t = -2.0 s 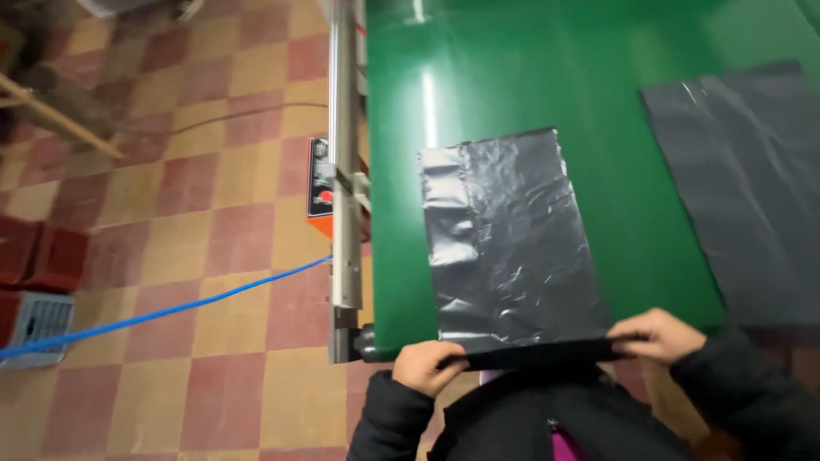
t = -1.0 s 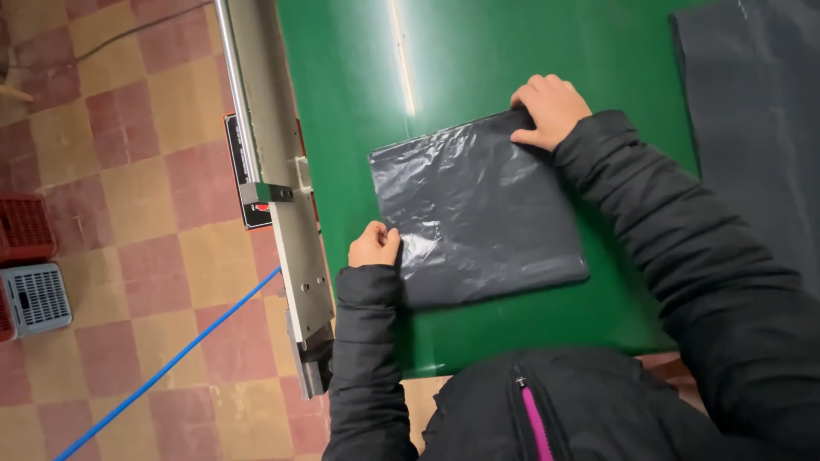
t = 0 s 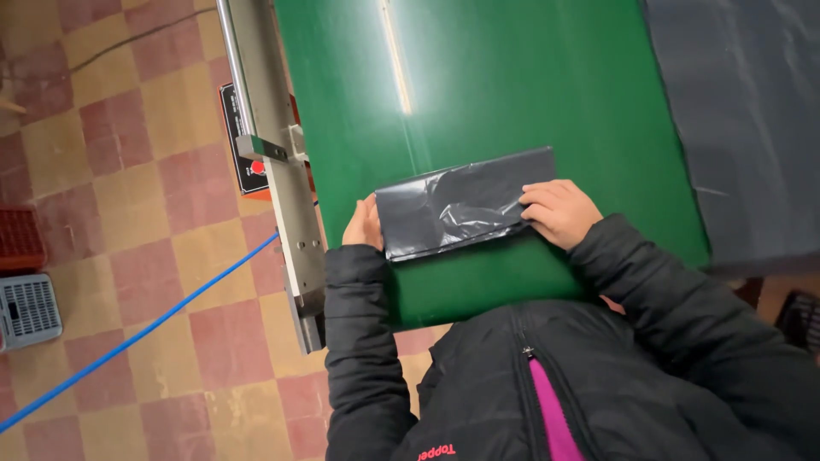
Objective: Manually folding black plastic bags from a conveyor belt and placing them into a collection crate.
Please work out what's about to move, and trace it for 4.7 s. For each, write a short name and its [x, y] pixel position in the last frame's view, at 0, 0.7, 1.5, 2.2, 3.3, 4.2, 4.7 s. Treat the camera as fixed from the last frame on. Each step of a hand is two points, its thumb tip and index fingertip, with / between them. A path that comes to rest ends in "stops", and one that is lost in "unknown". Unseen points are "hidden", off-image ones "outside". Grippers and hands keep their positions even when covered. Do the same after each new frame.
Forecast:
small black plastic bag: [464, 204] [473, 211] [507, 205] [461, 166] stops
large black plastic bag: [746, 128] [746, 128] [746, 128] [740, 100] [672, 85] [713, 62] [732, 91]
left hand: [355, 199]/[383, 187] [440, 253]/[414, 205] [465, 193]/[451, 200] [678, 233]/[718, 219] [583, 29]/[565, 15] [630, 114]/[608, 75] [676, 129]/[672, 128]
right hand: [532, 218]/[527, 212] [509, 206]/[520, 159] [534, 211]/[518, 213] [717, 276]/[713, 236] outside [761, 107]/[754, 96] [667, 178]/[657, 160]

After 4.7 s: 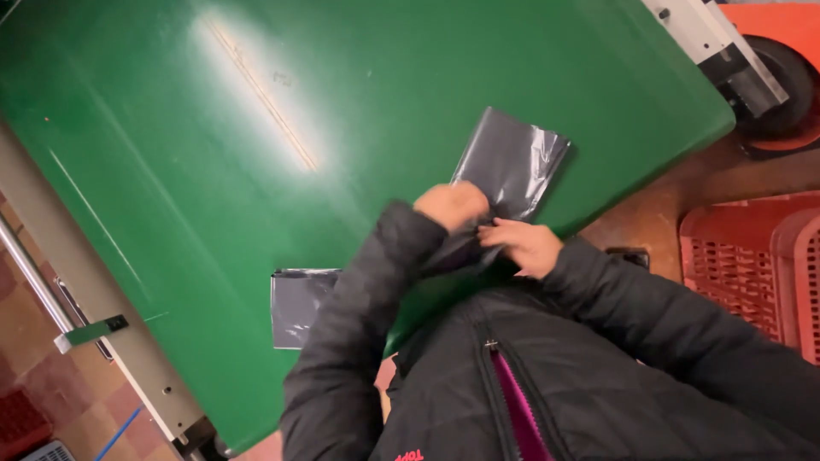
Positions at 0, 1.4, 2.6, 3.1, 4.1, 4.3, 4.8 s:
small black plastic bag: [302, 307] [351, 323] hidden hidden hidden hidden hidden
large black plastic bag: [500, 179] [349, 341] outside hidden hidden hidden hidden
small black plastic bag: hidden hidden [301, 329] [301, 329] outside [258, 424] [253, 366]
left hand: [479, 220]/[480, 215] [332, 317]/[304, 315] [536, 427]/[535, 415] [439, 443]/[417, 426] outside [221, 423]/[225, 415] [243, 357]/[243, 355]
right hand: [503, 253]/[487, 241] [379, 327]/[383, 301] outside [687, 317]/[679, 276] [461, 386]/[449, 382] [372, 331]/[366, 323] [297, 252]/[297, 242]

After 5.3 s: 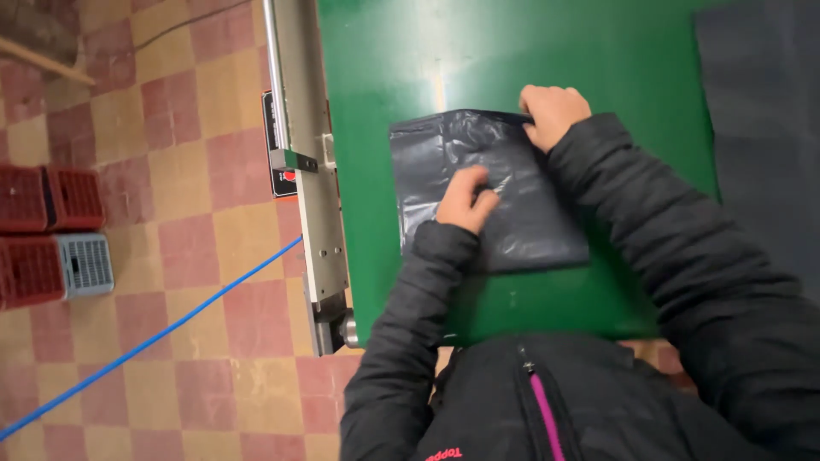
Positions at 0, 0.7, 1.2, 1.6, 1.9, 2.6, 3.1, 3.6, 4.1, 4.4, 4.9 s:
small black plastic bag: [487, 195] [518, 215] [546, 218] [587, 231] [583, 219] [521, 153] stops
large black plastic bag: [766, 122] [766, 122] [766, 122] [766, 122] [766, 122] [762, 141] [728, 119] [688, 129] [701, 145] [723, 138] [760, 159]
left hand: [485, 194]/[475, 174] [441, 237]/[431, 212] [469, 265]/[468, 265] [533, 230]/[534, 232] [541, 197]/[521, 192] [739, 263]/[766, 257] [689, 84]/[685, 79] [645, 50]/[623, 38] [618, 78]/[671, 83] [653, 115]/[633, 97] [705, 210]/[702, 202]
right hand: [530, 133]/[532, 122] [584, 242]/[577, 233] [552, 264]/[540, 238] [553, 285]/[544, 272] [591, 244]/[585, 233] [756, 297]/[772, 270] outside [811, 13]/outside outside outside [709, 226]/[720, 187]

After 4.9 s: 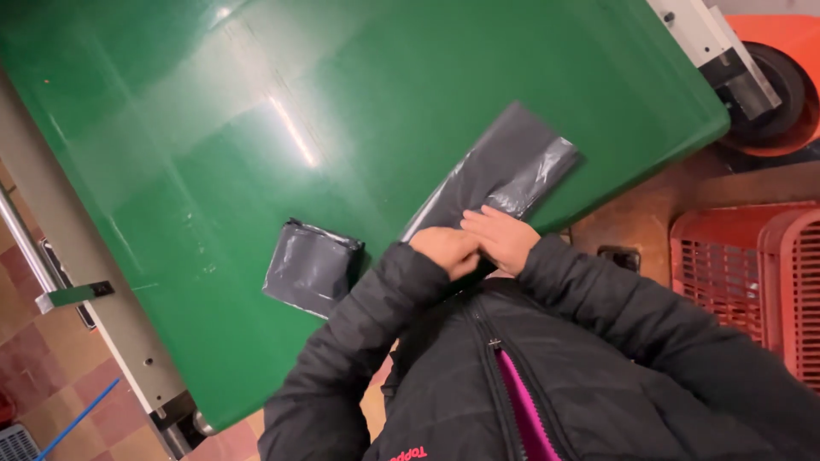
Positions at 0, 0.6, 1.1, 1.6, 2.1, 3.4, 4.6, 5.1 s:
small black plastic bag: [311, 269] [311, 269] [311, 269] [360, 293] [412, 359] hidden hidden hidden
large black plastic bag: [500, 177] [528, 169] [408, 259] [374, 276] [421, 346] outside hidden hidden
small black plastic bag: hidden hidden hidden hidden hidden [298, 289] [251, 368] [282, 309]
left hand: [472, 245]/[469, 238] [500, 150]/[481, 146] [366, 276]/[349, 266] [342, 272]/[313, 264] [404, 338]/[398, 325] [496, 412]/[495, 395] outside/[228, 456] [207, 322]/[202, 324]
right hand: [486, 254]/[468, 224] [552, 188]/[546, 183] [433, 261]/[428, 236] [382, 288]/[386, 257] [432, 352]/[434, 302] [788, 300]/outside [378, 371]/[364, 367] [258, 238]/[258, 232]

